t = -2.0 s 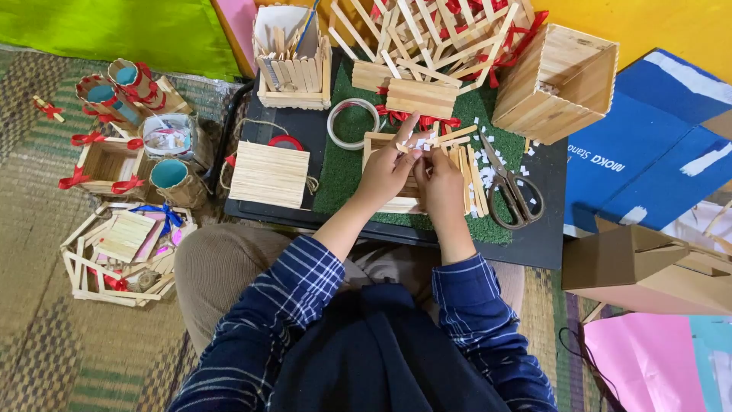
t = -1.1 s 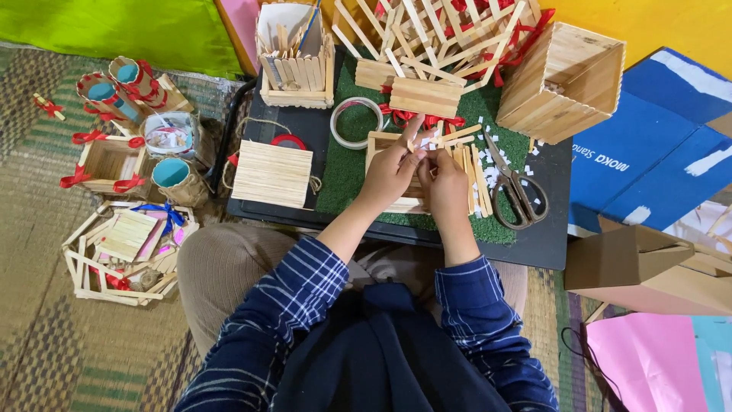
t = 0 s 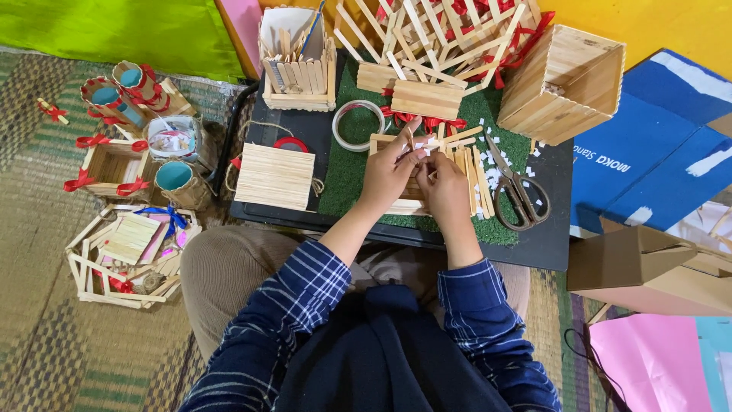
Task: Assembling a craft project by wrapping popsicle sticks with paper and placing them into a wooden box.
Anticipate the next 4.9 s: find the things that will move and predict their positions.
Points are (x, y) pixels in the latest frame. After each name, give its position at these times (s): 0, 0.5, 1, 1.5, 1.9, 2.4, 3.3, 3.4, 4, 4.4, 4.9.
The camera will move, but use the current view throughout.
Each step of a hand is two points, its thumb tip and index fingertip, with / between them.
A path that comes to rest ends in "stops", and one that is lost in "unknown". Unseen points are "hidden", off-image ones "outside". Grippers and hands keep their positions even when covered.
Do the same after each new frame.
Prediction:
popsicle stick: (414, 145) (409, 145) (399, 141) (401, 142) (404, 142) (401, 140) (399, 132) (400, 134) (398, 141) (405, 151) (421, 157)
left hand: (427, 151)/(420, 116) (421, 147)/(413, 113) (408, 141)/(392, 106) (413, 144)/(394, 108) (415, 145)/(401, 109) (411, 140)/(395, 107) (413, 141)/(396, 109) (414, 140)/(396, 107) (406, 139)/(388, 103) (415, 150)/(398, 108) (428, 162)/(402, 108)
right hand: (423, 167)/(423, 165) (430, 166)/(430, 162) (432, 159)/(425, 156) (426, 163)/(423, 161) (425, 166)/(424, 164) (429, 164)/(422, 161) (421, 169)/(414, 165) (425, 167)/(418, 164) (499, 183)/(506, 173) (452, 164)/(444, 158) (428, 186)/(428, 176)

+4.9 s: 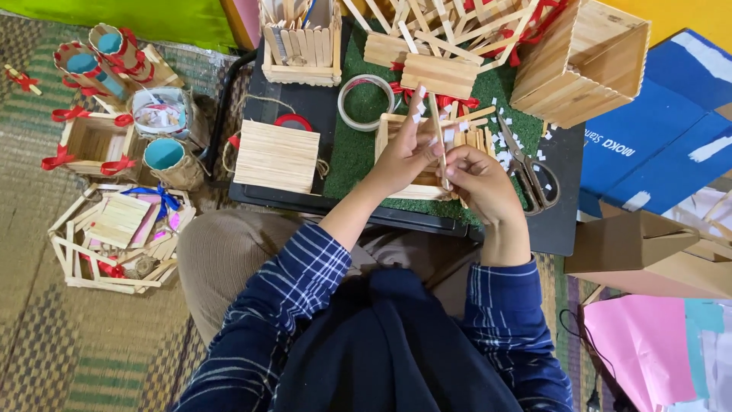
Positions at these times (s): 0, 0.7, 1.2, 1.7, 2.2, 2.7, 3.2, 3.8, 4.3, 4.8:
popsicle stick: (439, 140) (408, 196) (409, 196) (416, 196) (418, 199) (418, 199) (418, 199) hidden hidden hidden
popsicle stick: hidden hidden hidden hidden hidden hidden (484, 155) (401, 190) (395, 206) (380, 208)
left hand: (447, 146)/(420, 84) (387, 192)/(422, 144) (390, 195)/(426, 157) (393, 193)/(424, 157) (393, 185)/(402, 132) (404, 164)/(400, 116) (407, 166)/(404, 117) (409, 192)/(404, 123) (404, 198)/(409, 132) (392, 200)/(414, 133)
right hand: (443, 171)/(444, 160) (441, 203)/(438, 204) (443, 202)/(438, 201) (466, 195)/(454, 189) (482, 189)/(480, 186) (476, 178)/(482, 164) (483, 168)/(486, 164) (415, 204)/(412, 192) (446, 170)/(444, 165) (443, 179)/(441, 185)

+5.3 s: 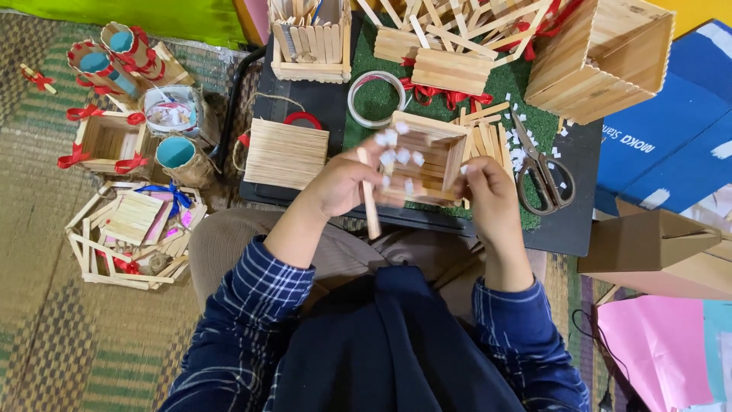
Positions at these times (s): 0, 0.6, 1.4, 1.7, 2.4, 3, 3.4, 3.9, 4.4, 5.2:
popsicle stick: (368, 192) (375, 184) (370, 182) (367, 180) (387, 186) (421, 218) (429, 206) (449, 148) (449, 126) (459, 156)
small white tape square: (464, 169) (415, 202) hidden hidden hidden hidden hidden hidden hidden (418, 156)
small white tape square: hidden hidden hidden hidden hidden hidden (448, 180) (463, 148) (486, 164) (535, 148)
left hand: (379, 180)/(399, 127) (374, 160)/(334, 104) (368, 156)/(324, 108) (360, 153)/(315, 109) (408, 181)/(384, 117) (420, 209)/(445, 178) (419, 191)/(452, 161) (432, 151)/(467, 95) (414, 161)/(442, 103) (425, 157)/(364, 72)
right hand: (473, 166)/(463, 174) (429, 202)/(428, 199) (415, 202)/(409, 198) (416, 206)/(408, 197) (449, 191)/(433, 188) (437, 191)/(435, 194) (448, 185)/(450, 193) (467, 148)/(465, 159) (490, 165)/(483, 169) (502, 164)/(535, 150)

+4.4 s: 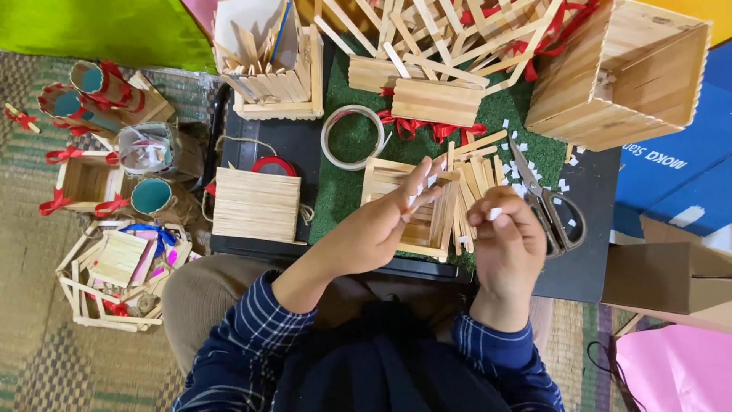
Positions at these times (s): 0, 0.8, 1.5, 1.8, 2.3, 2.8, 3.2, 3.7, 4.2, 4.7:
popsicle stick: (440, 177) (457, 210) (396, 232) (390, 248) (395, 258) (387, 213) (383, 192) (381, 189) (401, 219) (460, 176)
small white tape square: hidden (405, 210) (351, 256) (348, 247) (343, 232) (339, 218) (347, 182) (335, 176) hidden hidden
small white tape square: (494, 213) (560, 189) (447, 212) (445, 211) (441, 210) (437, 208) (468, 195) (503, 180) hidden hidden
left hand: (401, 214)/(429, 153) (410, 219)/(325, 124) (411, 227)/(352, 178) (417, 236)/(355, 199) (421, 245)/(358, 219) (407, 209)/(344, 148) (405, 189)/(363, 125) (401, 190)/(359, 117) (432, 233)/(443, 173) (424, 201)/(400, 133)
right hand: (498, 215)/(489, 218) (517, 207)/(561, 191) (453, 217)/(447, 217) (449, 214)/(446, 218) (447, 214)/(445, 222) (443, 209)/(442, 205) (433, 198)/(426, 197) (515, 174)/(504, 172) (429, 233)/(428, 229) (459, 214)/(472, 187)

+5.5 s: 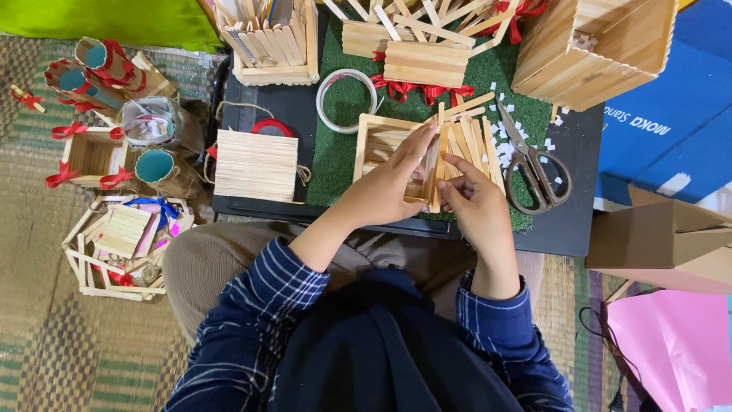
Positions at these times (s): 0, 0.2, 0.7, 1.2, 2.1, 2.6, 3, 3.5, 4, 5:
left hand: (422, 203)/(436, 122) (423, 202)/(438, 123) (421, 200)/(441, 124) (421, 193)/(442, 125) (431, 206)/(450, 130) (433, 208)/(451, 126) (434, 206)/(450, 124) (436, 207)/(451, 122) (439, 206)/(448, 121) (435, 198)/(413, 122)
right hand: (445, 184)/(448, 158) (444, 185)/(448, 156) (443, 182)/(449, 156) (443, 187)/(448, 165) (440, 184)/(447, 164) (466, 146)/(452, 125) (461, 153)/(447, 124) (460, 145)/(462, 127) (451, 151)/(459, 138) (438, 191)/(445, 199)

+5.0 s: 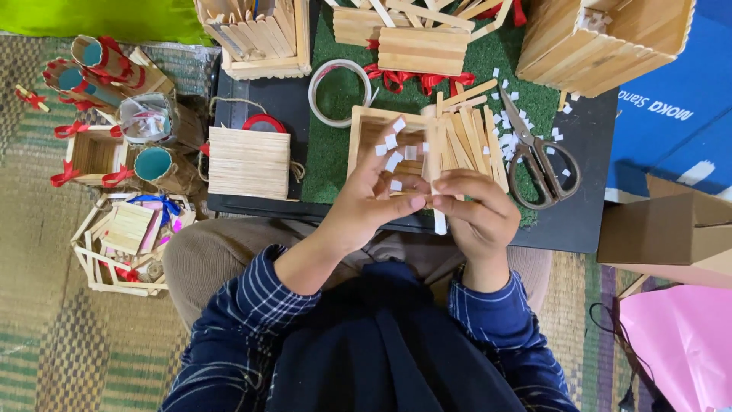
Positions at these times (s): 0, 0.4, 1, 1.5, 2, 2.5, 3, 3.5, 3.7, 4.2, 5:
popsicle stick: (435, 172) (395, 137) (350, 128) (357, 142) (362, 144) (371, 151) (364, 155) (365, 146) (367, 147) (360, 155) (358, 169)
small white tape square: (440, 225) (420, 189) (396, 155) hidden hidden hidden hidden hidden hidden hidden hidden
left hand: (421, 200)/(400, 118) (392, 149)/(391, 100) (359, 134)/(346, 89) (375, 150)/(355, 103) (375, 147)/(361, 105) (384, 149)/(376, 110) (383, 152)/(371, 112) (377, 147)/(364, 107) (380, 146)/(368, 106) (379, 154)/(358, 111) (386, 166)/(350, 119)
right hand: (426, 192)/(432, 201) (401, 146)/(401, 159) (417, 131)/(396, 123) (400, 153)/(390, 146) (403, 154)/(395, 150) (403, 154)/(395, 151) (405, 152)/(397, 152) (401, 155)/(396, 153) (399, 153)/(396, 152) (405, 160)/(399, 160) (410, 165)/(403, 155)

